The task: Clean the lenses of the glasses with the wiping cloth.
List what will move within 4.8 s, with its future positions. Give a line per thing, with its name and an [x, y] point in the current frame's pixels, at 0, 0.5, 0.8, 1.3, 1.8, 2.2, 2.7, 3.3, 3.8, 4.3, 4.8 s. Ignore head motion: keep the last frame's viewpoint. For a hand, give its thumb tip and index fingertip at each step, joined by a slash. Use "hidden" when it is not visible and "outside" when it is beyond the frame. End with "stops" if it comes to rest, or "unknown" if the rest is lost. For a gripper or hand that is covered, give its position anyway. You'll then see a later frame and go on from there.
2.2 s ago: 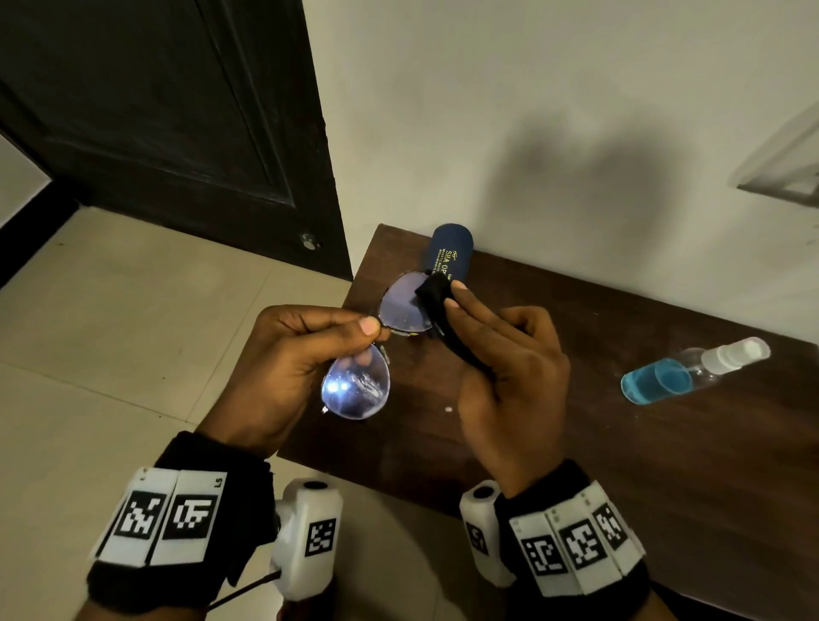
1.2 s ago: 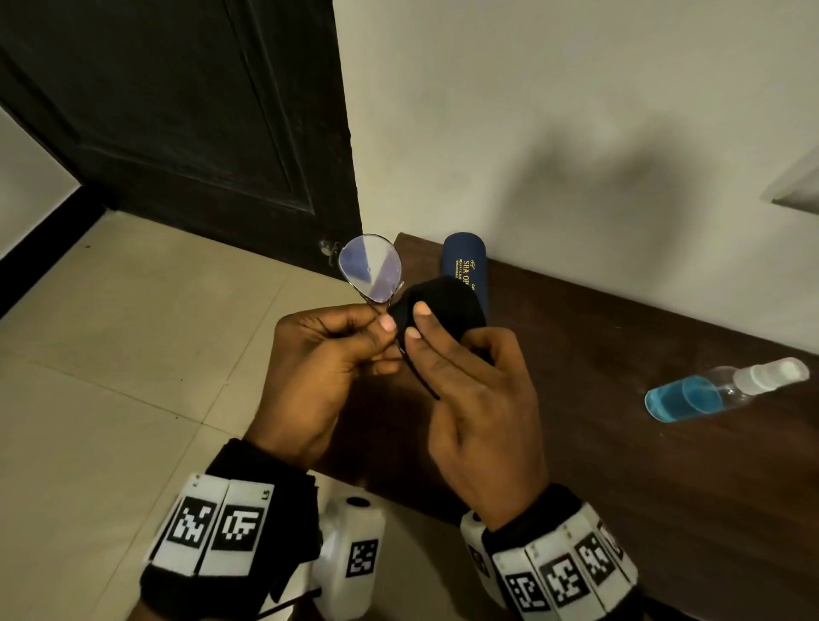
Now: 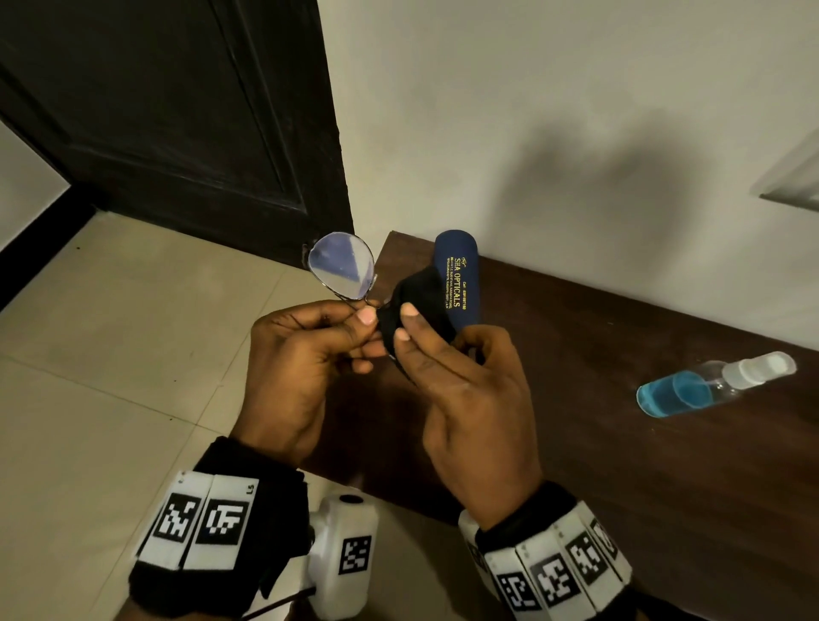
metal-framed glasses: [374, 297] [358, 287] [360, 286] [394, 292] [423, 309] [433, 313] [427, 311] [405, 300] [410, 296] [428, 306] [413, 299]
black wiping cloth: [417, 307] [417, 313] [418, 309] [441, 304] [467, 296] [479, 296] [470, 293] [452, 292] [471, 299] [475, 299] [463, 295]
left hand: [371, 316]/[384, 317] [351, 304]/[363, 306] [357, 305]/[366, 299] [403, 324]/[410, 315] [438, 343]/[439, 326] [446, 349]/[451, 328] [441, 341]/[448, 321] [420, 327]/[432, 313] [419, 328]/[431, 315] [439, 340]/[449, 325] [427, 331]/[439, 318]
right hand: [443, 371]/[401, 325] [455, 367]/[422, 319] [438, 374]/[402, 327] [471, 360]/[444, 303] [489, 352]/[466, 290] [507, 347]/[492, 279] [489, 352]/[469, 288] [483, 355]/[451, 299] [505, 350]/[477, 292] [501, 349]/[471, 290] [482, 365]/[447, 304]

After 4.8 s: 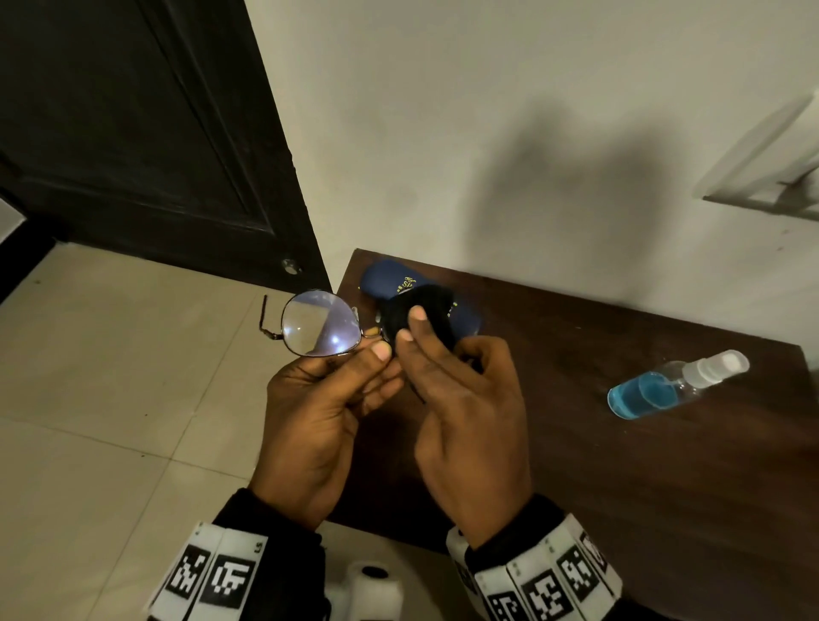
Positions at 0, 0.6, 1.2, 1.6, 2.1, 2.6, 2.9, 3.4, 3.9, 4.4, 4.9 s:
metal-framed glasses: [366, 324] [352, 310] [357, 392] [354, 403] [363, 416] [353, 411] [361, 394] [360, 389] [368, 391] [369, 415] [364, 409]
black wiping cloth: [418, 316] [459, 348] [395, 340] [397, 349] [393, 350] [396, 348] [403, 349] [407, 349] [417, 352] [402, 344] [402, 345]
left hand: [382, 357]/[394, 342] [355, 341]/[372, 334] [349, 368]/[355, 395] [350, 379]/[362, 414] [366, 384]/[364, 415] [357, 373]/[355, 408] [350, 363]/[369, 394] [349, 363]/[353, 401] [357, 375]/[370, 397] [361, 382]/[374, 404] [355, 373]/[358, 406]
right hand: [441, 386]/[403, 326] [483, 356]/[460, 304] [439, 394]/[394, 342] [431, 398]/[391, 357] [420, 411]/[376, 372] [422, 414]/[376, 380] [451, 379]/[417, 346] [445, 377]/[414, 336] [443, 387]/[410, 343] [423, 409]/[379, 368] [430, 410]/[388, 363]

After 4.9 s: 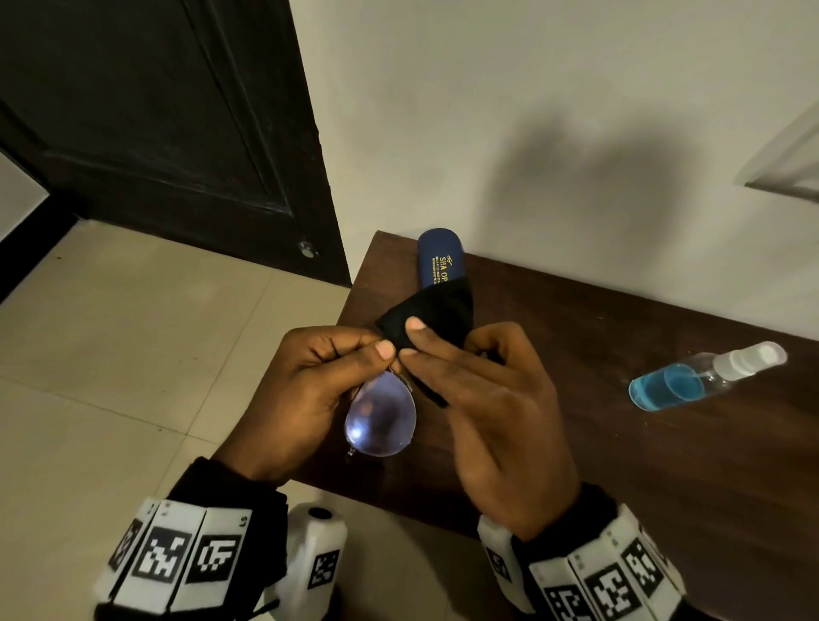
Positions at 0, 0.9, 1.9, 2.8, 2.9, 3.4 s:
metal-framed glasses: [390, 384] [385, 311] [428, 331] [410, 311] [412, 311] [421, 303]
black wiping cloth: [431, 321] [469, 407] [519, 340] [445, 371] [480, 354] [409, 339]
left hand: [384, 348]/[383, 382] [379, 344]/[390, 335] [408, 381]/[389, 311] [399, 361]/[373, 317] [404, 364]/[375, 316] [394, 357]/[384, 309]
right hand: [458, 387]/[416, 340] [470, 344]/[451, 361] [518, 309]/[507, 293] [484, 330]/[502, 298] [512, 320]/[538, 288] [401, 376]/[397, 316]

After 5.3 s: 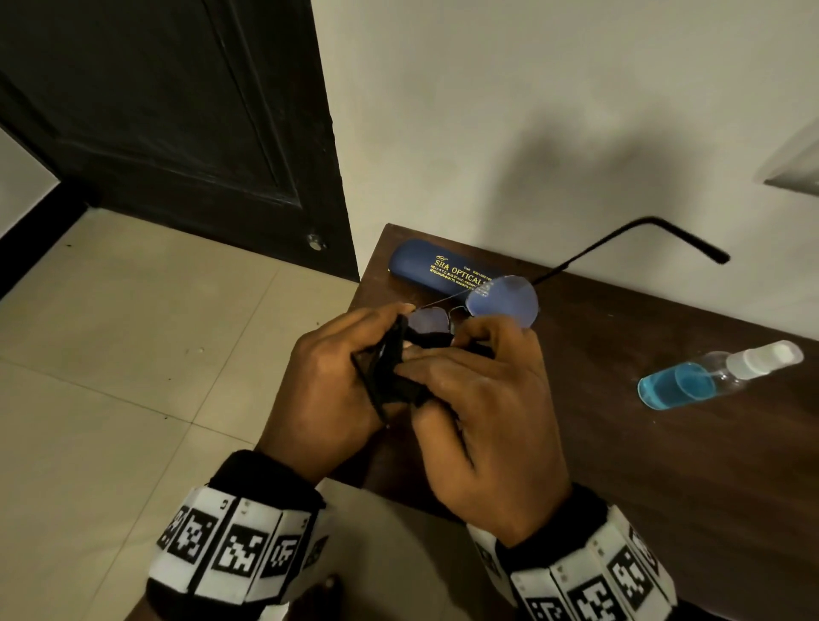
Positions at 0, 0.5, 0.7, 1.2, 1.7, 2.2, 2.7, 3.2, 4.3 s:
metal-framed glasses: [461, 312] [461, 318] [458, 317] [449, 314] [442, 307] [447, 310] [447, 314] [447, 315] [443, 305]
black wiping cloth: [394, 365] [396, 375] [397, 379] [408, 344] [401, 348] [397, 361] [397, 360] [405, 354] [393, 365]
left hand: [411, 376]/[419, 304] [419, 400]/[425, 324] unknown

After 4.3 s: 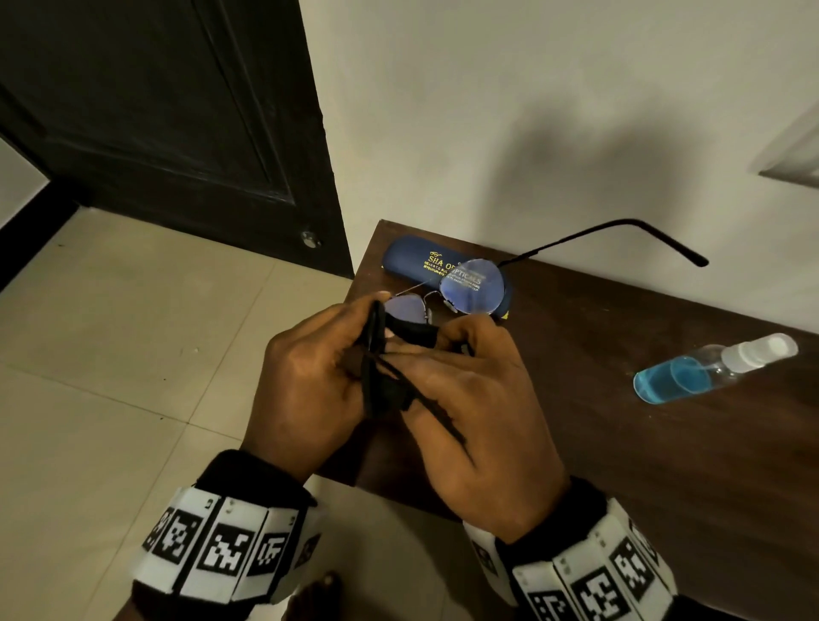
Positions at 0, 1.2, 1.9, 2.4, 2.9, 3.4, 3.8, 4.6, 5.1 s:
metal-framed glasses: [435, 301] [427, 322] [406, 308] [389, 298] [395, 301] [403, 309] [408, 312] stops
black wiping cloth: [384, 362] [495, 331] [467, 333] [492, 322] [480, 317] [472, 307] [462, 294] [452, 296] [455, 300]
left hand: [406, 354]/[396, 299] [405, 376]/[386, 306] [406, 363]/[377, 291] [380, 339]/[357, 294] [388, 332]/[360, 289] [396, 344]/[368, 297] [403, 338]/[381, 301] [390, 335]/[376, 299] [395, 344]/[372, 294]
right hand: [419, 383]/[384, 347] [526, 309]/[501, 281] [503, 316]/[497, 267] [516, 312]/[495, 305] [486, 324]/[474, 287] [476, 336]/[462, 284] [470, 344]/[449, 287] stops

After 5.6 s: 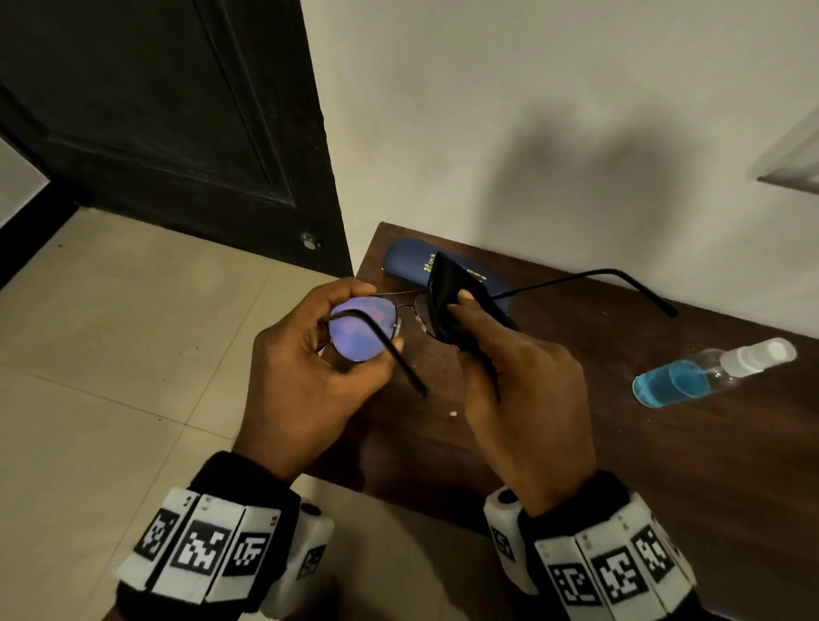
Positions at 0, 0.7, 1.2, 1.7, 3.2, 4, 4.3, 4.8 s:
metal-framed glasses: [406, 315] [399, 323] [402, 324] [402, 316] [415, 302] [422, 301] [393, 296] [400, 312]
black wiping cloth: [458, 303] [442, 313] [435, 314] [463, 307] [437, 329] [443, 331] [495, 309] [429, 308]
left hand: [392, 347]/[367, 288] [393, 353]/[374, 293] [395, 355]/[374, 293] [396, 344]/[372, 291] [415, 345]/[388, 290] [415, 347]/[390, 288] [398, 333]/[366, 288] [408, 343]/[376, 300]
right hand: [470, 350]/[444, 298] [456, 369]/[415, 311] [456, 358]/[425, 312] [470, 353]/[442, 296] [455, 334]/[425, 309] [459, 333]/[428, 314] [521, 306]/[499, 301] [451, 358]/[415, 310]

